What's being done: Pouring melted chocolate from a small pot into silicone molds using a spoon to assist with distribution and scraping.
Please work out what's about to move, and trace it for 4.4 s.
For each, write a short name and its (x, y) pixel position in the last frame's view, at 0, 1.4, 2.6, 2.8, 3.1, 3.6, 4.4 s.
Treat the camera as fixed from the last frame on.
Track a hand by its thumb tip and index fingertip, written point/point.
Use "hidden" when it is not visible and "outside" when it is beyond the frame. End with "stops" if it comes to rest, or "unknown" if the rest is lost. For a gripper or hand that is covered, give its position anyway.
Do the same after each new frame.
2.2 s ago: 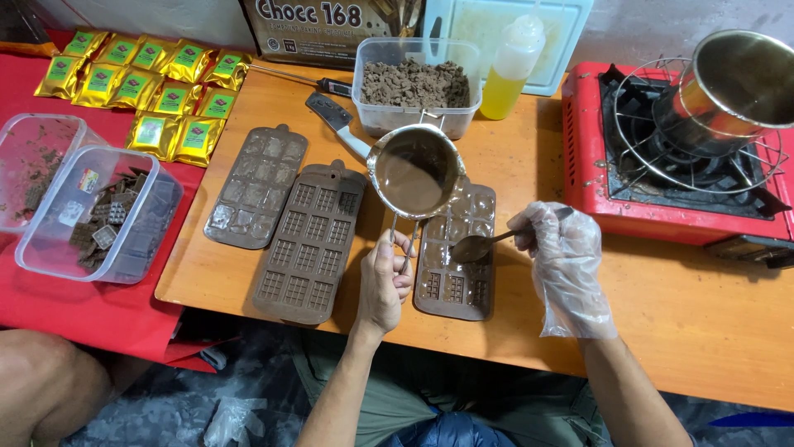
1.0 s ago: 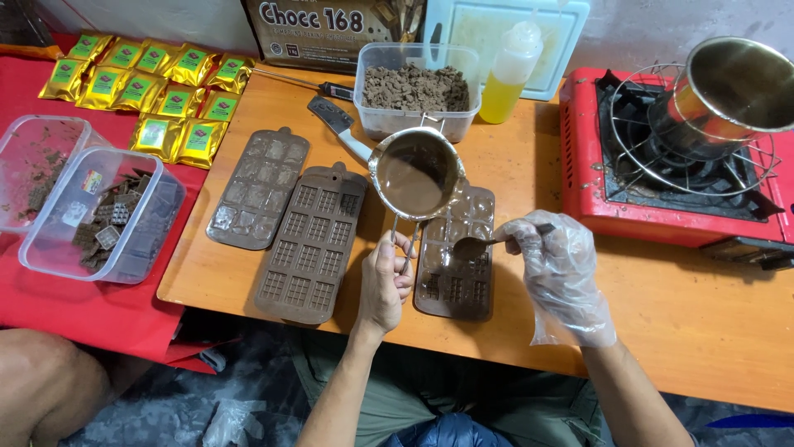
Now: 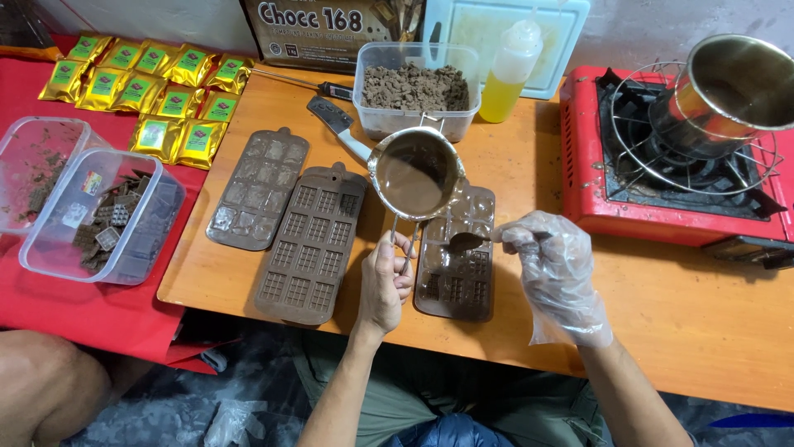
chocolate-coated metal spoon: (491, 238) (497, 250) (497, 242) (495, 242) (523, 219) (469, 182) (464, 196)
right hand: (510, 217)/(502, 237) (506, 248)/(503, 254) (514, 227)/(514, 238) (513, 225)/(509, 238) (563, 188)/(538, 210) (499, 159)/(484, 168) (500, 163)/(481, 181)

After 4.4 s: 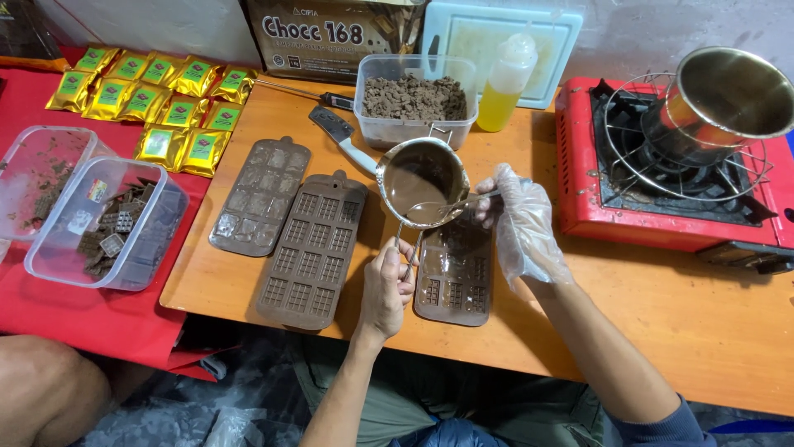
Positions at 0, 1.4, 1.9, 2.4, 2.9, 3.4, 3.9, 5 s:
chocolate-coated metal spoon: (462, 202) (522, 258) (521, 254) (518, 251) (516, 249) (550, 220) (465, 195) (528, 238)
right hand: (496, 170)/(478, 188) (554, 228)/(537, 246) (551, 223)/(533, 242) (546, 226)/(534, 241) (533, 227)/(526, 241) (607, 193)/(587, 211) (489, 167)/(476, 183) (560, 202)/(547, 223)

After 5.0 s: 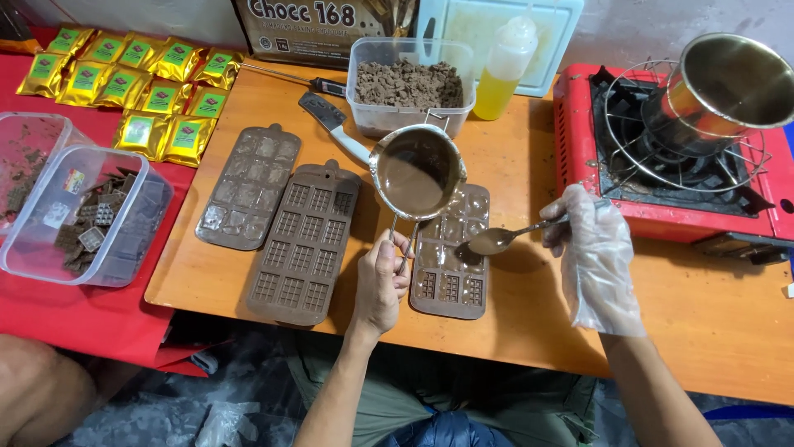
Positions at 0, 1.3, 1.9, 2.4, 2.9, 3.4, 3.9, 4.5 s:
chocolate-coated metal spoon: (527, 230) (533, 239) (533, 239) (540, 228) (538, 233) (545, 223) (471, 179) (471, 197)
right hand: (561, 193)/(546, 214) (563, 205)/(541, 228) (562, 205)/(541, 224) (574, 196)/(555, 214) (566, 197)/(551, 215) (578, 186)/(567, 204) (502, 156)/(488, 168) (511, 158)/(494, 179)

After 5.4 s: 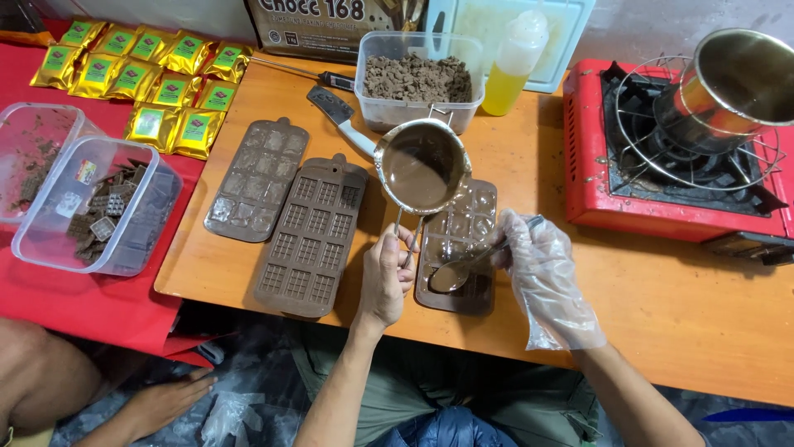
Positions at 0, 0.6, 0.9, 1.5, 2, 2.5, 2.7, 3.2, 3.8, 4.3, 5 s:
chocolate-coated metal spoon: (480, 256) (478, 258) (481, 257) (481, 259) (484, 252) (483, 248) (478, 247) (472, 251) (470, 257) (467, 265) (475, 257)
right hand: (504, 212)/(495, 240) (501, 214)/(488, 242) (502, 215)/(491, 244) (500, 215)/(487, 245) (503, 210)/(488, 239) (510, 208)/(490, 235) (504, 216)/(483, 238) (497, 223)/(481, 235) (484, 231)/(474, 245) (479, 239)/(473, 253) (490, 233)/(481, 248)

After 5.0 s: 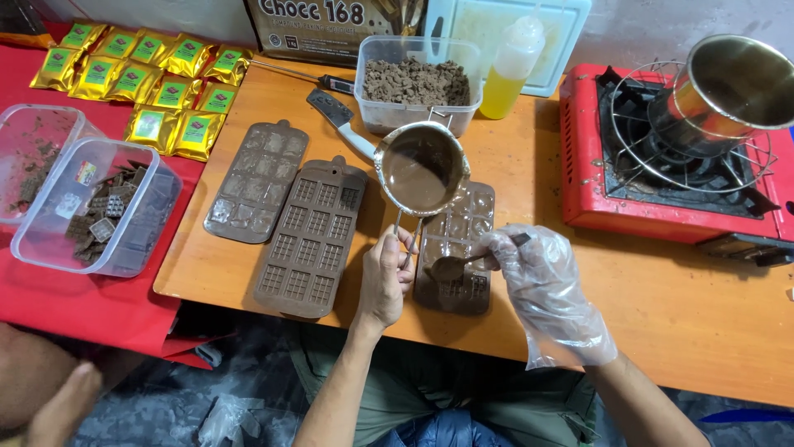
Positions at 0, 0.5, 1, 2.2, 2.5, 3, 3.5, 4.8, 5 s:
chocolate-coated metal spoon: (474, 258) (475, 250) (497, 234) (468, 188) (467, 186) (475, 200) (506, 259) (500, 264) (500, 264)
right hand: (488, 234)/(480, 250) (493, 223)/(481, 237) (528, 197)/(514, 218) (496, 155)/(485, 172) (485, 159)/(478, 175) (513, 168)/(499, 187) (532, 223)/(518, 244) (528, 236)/(512, 254) (529, 236)/(514, 254)

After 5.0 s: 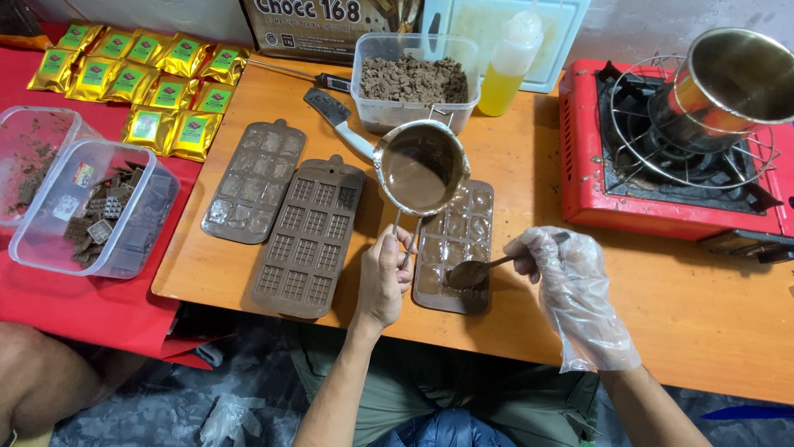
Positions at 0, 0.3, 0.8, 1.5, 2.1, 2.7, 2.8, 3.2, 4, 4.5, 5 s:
chocolate-coated metal spoon: (499, 262) (499, 259) (500, 257) (500, 253) (499, 264) (527, 208) (515, 178) (475, 175) (501, 220) (500, 268) (500, 275)
right hand: (528, 233)/(512, 252) (530, 232)/(515, 250) (530, 232)/(516, 248) (530, 231)/(515, 242) (520, 247)/(511, 262) (583, 172)/(553, 195) (559, 144)/(539, 167) (500, 146)/(482, 161) (529, 177)/(516, 204) (533, 244)/(511, 263) (534, 253)/(511, 269)

